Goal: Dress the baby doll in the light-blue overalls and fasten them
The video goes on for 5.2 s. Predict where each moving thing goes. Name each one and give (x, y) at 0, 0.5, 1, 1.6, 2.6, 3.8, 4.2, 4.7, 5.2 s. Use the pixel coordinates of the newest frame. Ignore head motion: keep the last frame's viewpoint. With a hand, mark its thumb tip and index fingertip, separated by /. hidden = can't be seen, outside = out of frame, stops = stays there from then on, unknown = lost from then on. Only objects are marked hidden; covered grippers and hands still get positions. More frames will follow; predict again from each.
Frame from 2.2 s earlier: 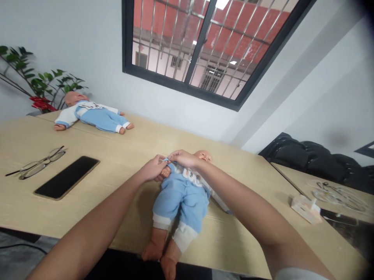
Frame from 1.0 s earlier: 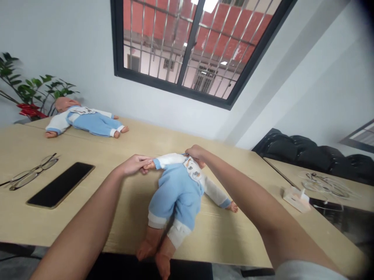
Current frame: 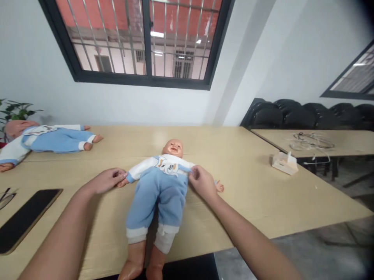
baby doll in light-blue overalls: (164, 180) (168, 182) (170, 182) (168, 183) (170, 183) (174, 184) (175, 186) (176, 189) (172, 180)
right hand: (191, 173)/(191, 173) (191, 176)/(189, 171) (188, 177)/(190, 180) (213, 182)/(214, 175) (182, 169)/(178, 170) (191, 161)/(191, 166) (195, 166)/(196, 169) (193, 162)/(192, 165) (193, 160)/(191, 167)

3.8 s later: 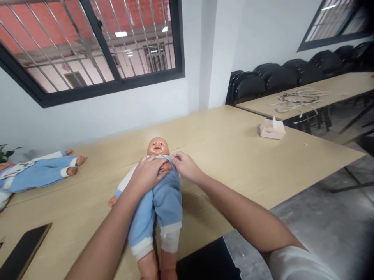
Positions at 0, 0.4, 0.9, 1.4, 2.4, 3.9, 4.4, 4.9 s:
baby doll in light-blue overalls: (159, 185) (161, 186) (161, 189) (154, 182) (160, 191) (149, 193) (153, 191) (150, 199)
left hand: (168, 170)/(168, 164) (171, 173)/(174, 166) (168, 185)/(172, 184) (142, 157)/(144, 151) (180, 179)/(184, 177) (124, 263)/(127, 263) (138, 263)/(135, 268) outside
right hand: (171, 156)/(172, 161) (177, 160)/(180, 162) (176, 156)/(176, 160) (174, 155)/(175, 162) (174, 156)/(171, 158) outside/(127, 279) outside outside

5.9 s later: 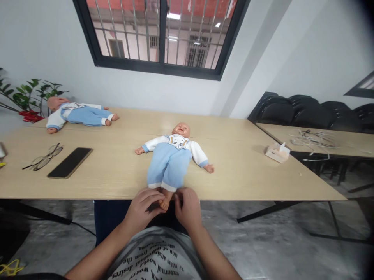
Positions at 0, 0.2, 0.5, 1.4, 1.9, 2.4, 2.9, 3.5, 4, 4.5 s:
baby doll in light-blue overalls: (174, 156) (173, 155) (173, 155) (176, 147) (176, 138) (176, 134) (176, 139) (176, 136) (176, 138) (198, 128)
left hand: (163, 205)/(164, 198) (165, 206)/(164, 199) (163, 203)/(164, 196) (178, 202)/(186, 190) (169, 150)/(173, 146) (162, 139)/(162, 141) (164, 147)/(163, 148) (165, 146)/(159, 151) (163, 148)/(152, 159) (163, 154)/(156, 160)
right hand: (177, 195)/(175, 195) (180, 192)/(177, 195) (176, 199)/(175, 204) (187, 184)/(182, 179) (176, 142)/(176, 145) (177, 146)/(177, 150) (182, 141)/(186, 149) (168, 159)/(168, 162) (161, 168)/(159, 162) (180, 136)/(180, 136)

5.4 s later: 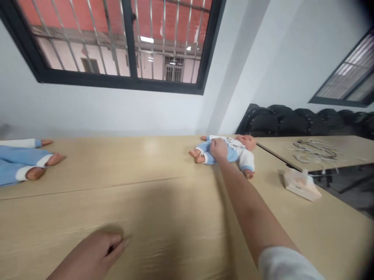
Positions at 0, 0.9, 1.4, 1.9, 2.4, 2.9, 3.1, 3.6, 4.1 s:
baby doll in light-blue overalls: (227, 151) (239, 157) stops
left hand: (129, 238)/(112, 258) (155, 239)/(160, 229) unknown
right hand: (214, 142)/(212, 142) (113, 270)/(102, 244) outside/(92, 275) outside outside/(110, 261) outside/(115, 266) outside/(113, 272) outside/(113, 274) outside/(115, 277)

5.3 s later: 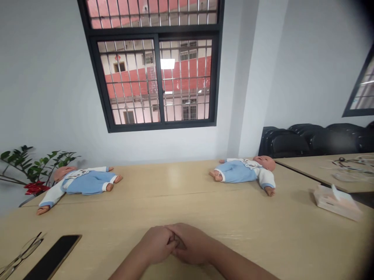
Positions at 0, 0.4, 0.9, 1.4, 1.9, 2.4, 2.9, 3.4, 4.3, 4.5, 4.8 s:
right hand: (175, 251)/(165, 238) (176, 251)/(166, 240) (176, 251)/(165, 237) (176, 251)/(166, 238) (175, 251)/(165, 238) (175, 251)/(165, 238) (175, 251)/(165, 239) (176, 251)/(165, 238) (186, 210)/(181, 205) (210, 187)/(210, 182) (220, 175)/(225, 170)

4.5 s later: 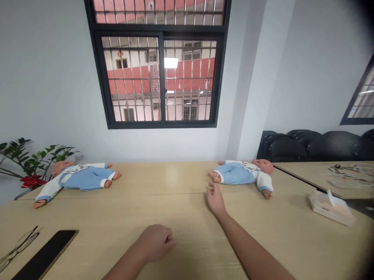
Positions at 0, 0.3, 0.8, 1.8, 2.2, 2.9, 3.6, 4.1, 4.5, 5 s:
baby doll in light-blue overalls: (241, 173) (240, 172) (238, 173) (223, 189) (205, 222) (201, 240) (197, 230) (205, 226) (210, 223) (207, 223)
left hand: (173, 239)/(166, 247) (172, 239)/(166, 245) (172, 239)/(165, 245) (172, 221)/(165, 231) (159, 204)/(161, 211) (171, 212)/(173, 201) (178, 215)/(177, 203) (178, 216)/(178, 208) (175, 252)/(185, 216) (177, 231)/(183, 221)
right hand: (209, 188)/(208, 182) (219, 176)/(224, 172) (210, 178)/(214, 176) (204, 216)/(203, 221) outside outside (182, 205)/(177, 206) (186, 194)/(184, 196) (190, 191)/(188, 192) (191, 191)/(189, 193)

